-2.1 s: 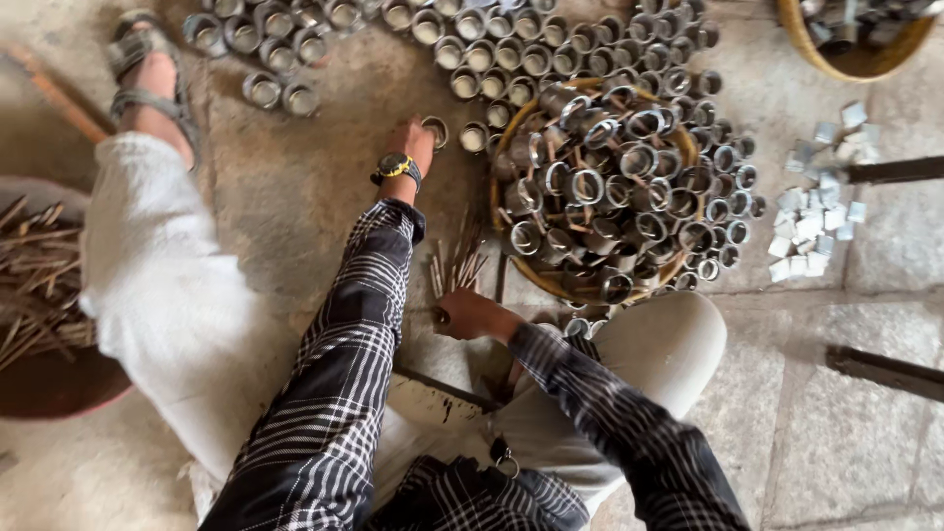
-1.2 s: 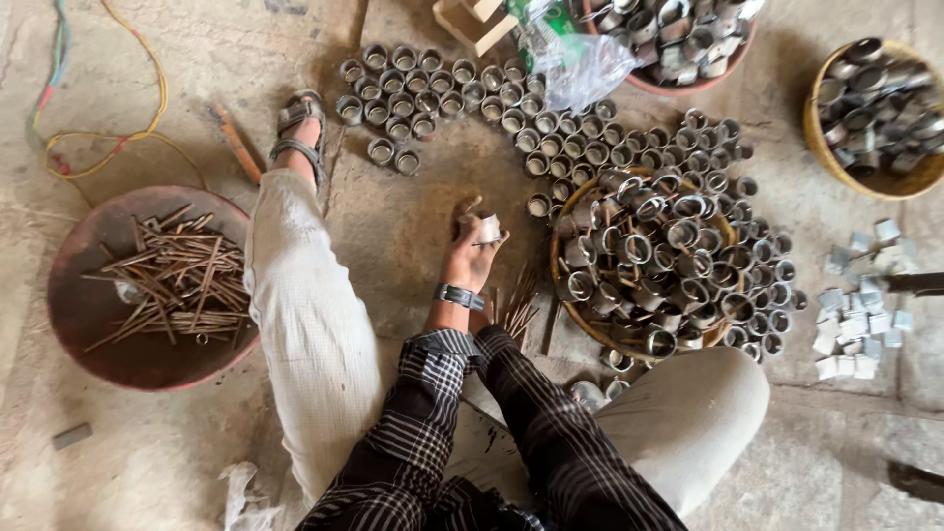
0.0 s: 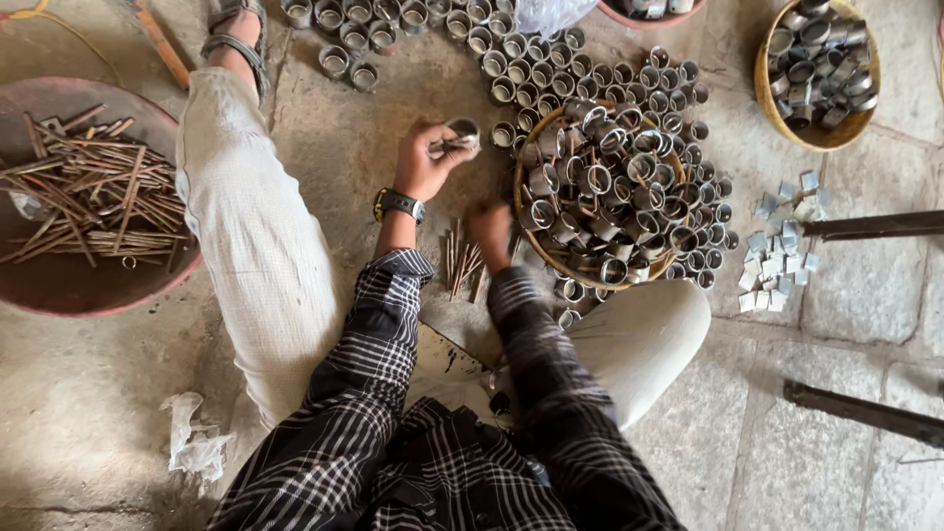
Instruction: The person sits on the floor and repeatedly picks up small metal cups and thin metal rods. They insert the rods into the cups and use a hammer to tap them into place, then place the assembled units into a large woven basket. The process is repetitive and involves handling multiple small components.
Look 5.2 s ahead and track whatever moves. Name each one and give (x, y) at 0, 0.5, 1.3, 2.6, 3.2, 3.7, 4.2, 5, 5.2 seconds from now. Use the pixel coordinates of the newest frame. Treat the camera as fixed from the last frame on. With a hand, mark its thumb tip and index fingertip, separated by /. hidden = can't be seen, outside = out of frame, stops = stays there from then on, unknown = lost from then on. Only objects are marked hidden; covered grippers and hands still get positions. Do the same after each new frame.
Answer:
small metal cup: (462, 137) (450, 127) (452, 148) (455, 144) (485, 162) (488, 158) (486, 157) (501, 175) (517, 188)
thin copper-coloured rod: hidden hidden (466, 208) (488, 190) (510, 204) (513, 198) (511, 195) (505, 168) (525, 190)
left hand: (472, 151)/(456, 139) (460, 146)/(445, 131) (455, 166)/(445, 153) (457, 162)/(450, 149) (483, 180)/(482, 163) (487, 181)/(484, 163) (486, 181)/(482, 163) (498, 199)/(500, 187) (510, 210)/(518, 182)
right hand: (471, 202)/(476, 206) (449, 278)/(459, 289) (473, 248)/(476, 246) (507, 220)/(505, 210) (513, 214)/(516, 201) (518, 207)/(520, 198) (516, 205)/(517, 195) (521, 190)/(517, 191) (535, 195)/(532, 195)

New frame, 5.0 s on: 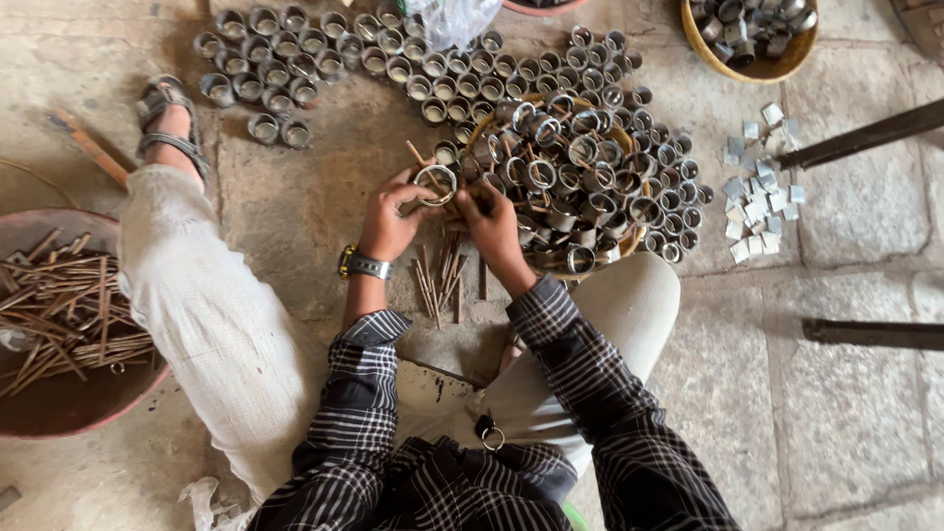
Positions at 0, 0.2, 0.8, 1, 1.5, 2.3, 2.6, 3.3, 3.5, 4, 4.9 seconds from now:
small metal cup: (435, 184) (456, 193) (536, 206) (535, 206) hidden hidden hidden hidden hidden hidden hidden
thin copper-coloured rod: (437, 177) (463, 193) hidden hidden hidden hidden hidden hidden hidden hidden hidden
small metal cup: hidden hidden hidden hidden hidden hidden hidden (292, 114) (327, 150) (372, 228) (377, 222)
small metal cup: hidden hidden hidden hidden hidden hidden hidden (317, 112) (353, 150) (402, 226) (404, 221)
small metal cup: hidden hidden hidden hidden hidden hidden hidden (268, 129) (302, 159) (353, 242) (357, 239)
left hand: (439, 208)/(437, 196) (455, 215)/(453, 187) (394, 188)/(376, 166) (383, 186)/(367, 171) (396, 213)/(386, 212) (323, 165)/(300, 137) (308, 119)/(295, 69) (340, 155)/(319, 127) (366, 197)/(352, 164) (421, 254)/(400, 228) (286, 80)/(242, 37)
right hand: (458, 194)/(455, 196) (474, 195)/(473, 196) (528, 208)/(542, 215) (527, 207)/(541, 217) (460, 238)/(467, 234) (422, 311)/(456, 269) (409, 302)/(459, 267) (412, 318)/(451, 281) (412, 321)/(451, 280) (429, 309)/(456, 274) (413, 314)/(463, 278)

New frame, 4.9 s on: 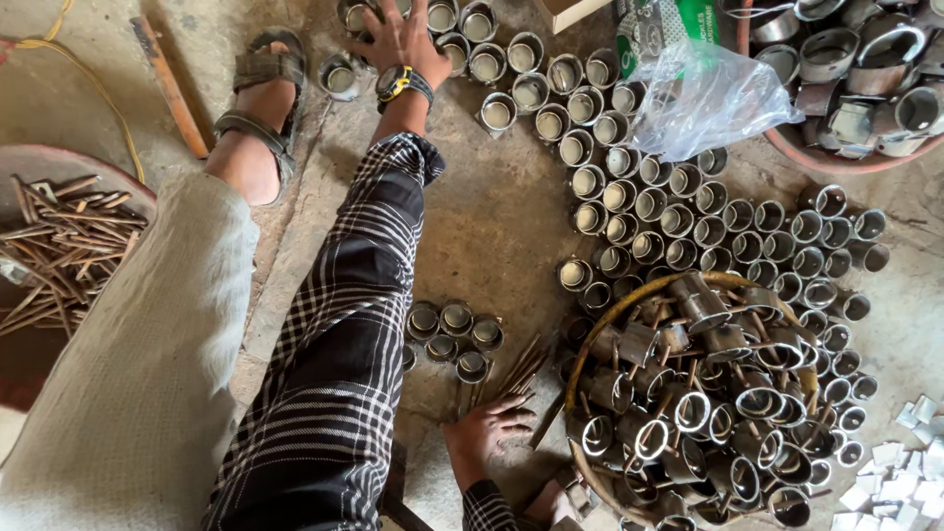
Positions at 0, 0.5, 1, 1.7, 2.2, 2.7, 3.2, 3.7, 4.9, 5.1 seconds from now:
small metal cup: (339, 80) (339, 80) (339, 80) (360, 197) (373, 269) (377, 271) (381, 264) (424, 319) (621, 522) outside
small metal cup: hidden (353, 25) (353, 25) (363, 24) (440, 234) (448, 245) stops
small metal cup: hidden (406, 56) (468, 268) stops
small metal cup: hidden (442, 64) (501, 275) stops
small metal cup: hidden (451, 100) (507, 316) (513, 309) stops
left hand: (443, 57)/outside (445, 110)/(437, 72) (508, 303)/(498, 269) (391, 68)/(373, 41) (450, 241)/(439, 222) (397, 241)/(392, 227) (398, 256)/(384, 245) (436, 274)/(412, 261) (581, 441)/(572, 419) (588, 454)/(582, 433)
right hand: (444, 402)/(517, 393) (441, 406)/(518, 395) (446, 405)/(521, 397) (449, 405)/(520, 393) (448, 393)/(522, 388) (484, 375)/(540, 379) (530, 367)/(547, 378) (531, 395)/(543, 397) outside outside

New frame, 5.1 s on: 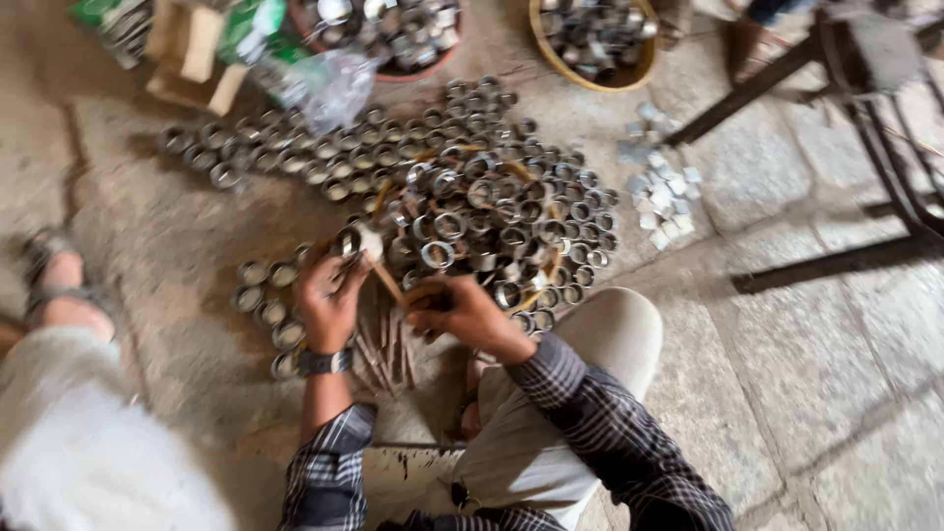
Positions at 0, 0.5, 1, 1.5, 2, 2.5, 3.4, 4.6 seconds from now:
small metal cup: (357, 243) (344, 235) (341, 244) (328, 239) (376, 242) (374, 239) (395, 251) (373, 256)
thin copper-coloured rod: (389, 283) (393, 278) (389, 279) (436, 279) (439, 274) (439, 278) (443, 283) (400, 273)
left hand: (365, 264)/(350, 256) (361, 260)/(343, 247) (361, 265)/(342, 254) (343, 258)/(328, 248) (392, 265)/(381, 256) (390, 265)/(377, 254) (407, 275)/(400, 262) (389, 279)/(380, 266)
right hand: (413, 318)/(404, 300) (425, 311)/(416, 292) (420, 311)/(415, 289) (432, 299)/(426, 288) (429, 275)/(428, 264) (424, 277)/(423, 266) (422, 276)/(422, 268) (422, 288)/(415, 279)

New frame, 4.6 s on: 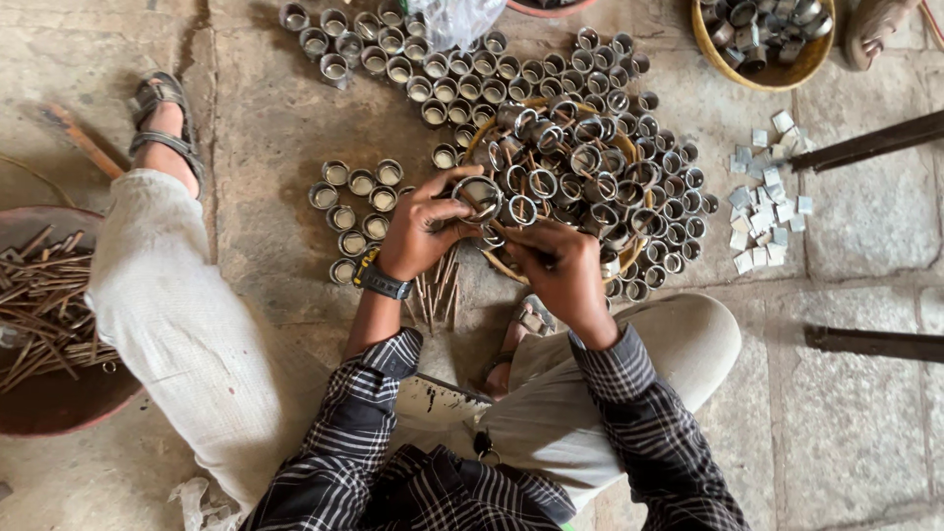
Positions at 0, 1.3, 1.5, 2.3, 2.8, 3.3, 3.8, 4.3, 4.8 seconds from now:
small metal cup: (476, 199) (564, 118) (559, 117) hidden hidden hidden hidden hidden hidden
small metal cup: (342, 271) hidden hidden (350, 269) (340, 224) (449, 212) (436, 190) (409, 183) (425, 194)
thin copper-coloured rod: hidden hidden hidden hidden (426, 297) (494, 191) (498, 182) (454, 217) (464, 231)
left hand: (482, 226)/(480, 210) (372, 186)/(349, 164) (371, 209)/(358, 202) (386, 269)/(341, 255) (348, 220)/(334, 221) (478, 236)/(450, 180) (436, 202)/(436, 192) (430, 205)/(415, 193) (448, 216)/(439, 202)
right hand: (516, 245)/(511, 234) (564, 140)/(559, 125) (566, 146)/(558, 130) (411, 303)/(422, 297) (424, 297)/(438, 298) (495, 202)/(479, 202) (499, 200)/(491, 205) (478, 254)/(470, 244) (483, 254)/(475, 239)

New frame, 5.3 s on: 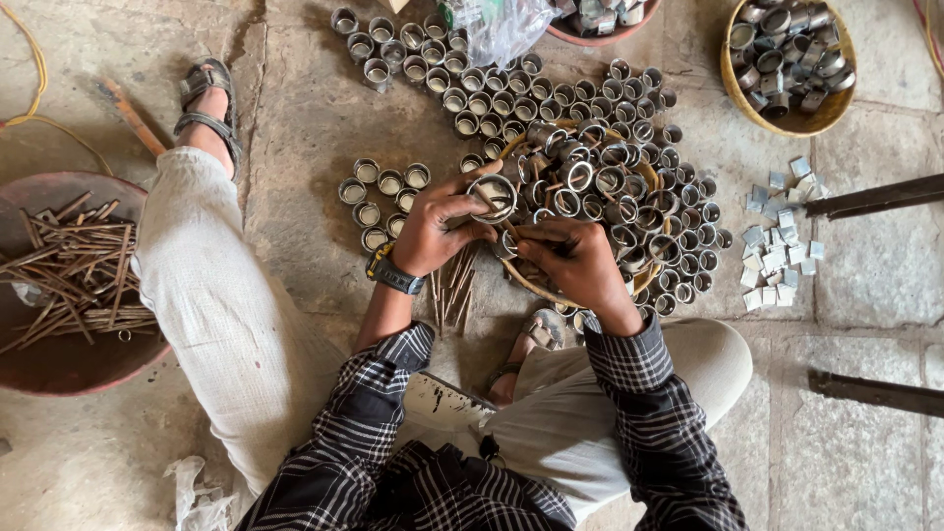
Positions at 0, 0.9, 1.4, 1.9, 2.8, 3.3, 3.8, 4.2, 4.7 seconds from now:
small metal cup: (375, 239) (375, 239) hidden hidden (372, 247) (351, 217) (410, 174) (420, 176) (422, 161)
small metal cup: (491, 198) (539, 200) (659, 139) (631, 141) hidden hidden hidden hidden hidden
left hand: (495, 232)/(492, 215) (517, 244)/(513, 173) (461, 185)/(430, 120) (416, 182)/(401, 158) (372, 254)/(372, 245) (361, 205)/(348, 210) (400, 178)/(401, 167) (407, 179)/(411, 181) (431, 186)/(418, 170)
right hand: (522, 246)/(519, 230) (552, 205)/(547, 193) (656, 148)/(665, 135) (622, 157)/(628, 140) (416, 288)/(438, 289) (431, 298)/(442, 298) (491, 234)/(487, 229) (493, 256)/(489, 258) (484, 252)/(474, 255)

